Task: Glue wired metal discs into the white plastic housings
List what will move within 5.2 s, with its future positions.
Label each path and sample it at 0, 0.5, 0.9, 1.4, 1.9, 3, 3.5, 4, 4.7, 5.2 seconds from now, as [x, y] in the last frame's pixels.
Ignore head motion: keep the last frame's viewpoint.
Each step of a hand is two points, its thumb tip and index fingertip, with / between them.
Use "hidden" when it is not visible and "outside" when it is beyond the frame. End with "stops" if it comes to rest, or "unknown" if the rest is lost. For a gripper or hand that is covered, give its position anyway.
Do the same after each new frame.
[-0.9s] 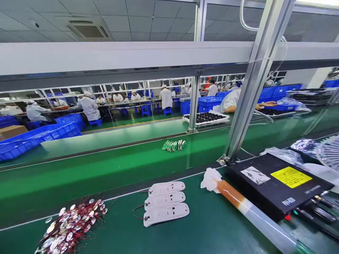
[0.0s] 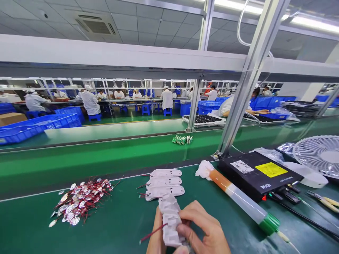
stack of white plastic housings: [171, 221] [164, 221] [168, 214] [179, 216] [190, 220] stops
large glue syringe with green cap: [244, 200] [244, 200] [244, 200] [244, 200] [246, 186] [261, 168] [262, 165] [218, 172] [211, 173] [208, 172]
left hand: [171, 234]/[170, 196] [160, 180]/[160, 168] [157, 180]/[160, 175] [195, 190]/[201, 181] [246, 191]/[243, 177] [168, 177]/[171, 172] [159, 188]/[160, 183] [167, 199]/[168, 187] [166, 199]/[169, 190] [166, 199]/[170, 190]
right hand: [180, 221]/[177, 223] [165, 215]/[169, 221] [173, 211]/[174, 208] unknown

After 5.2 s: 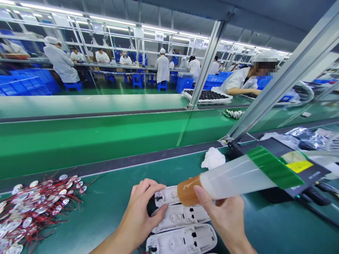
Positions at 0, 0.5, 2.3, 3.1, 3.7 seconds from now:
large glue syringe with green cap: [236, 177] [238, 176] [255, 203] [250, 202] [246, 196]
left hand: [163, 201]/[168, 189] [163, 201]/[167, 189] [162, 222]/[167, 205] stops
right hand: [195, 183]/[196, 184] [199, 181]/[201, 185] [210, 205]/[206, 193] [205, 203]/[208, 186] [206, 204]/[203, 197]

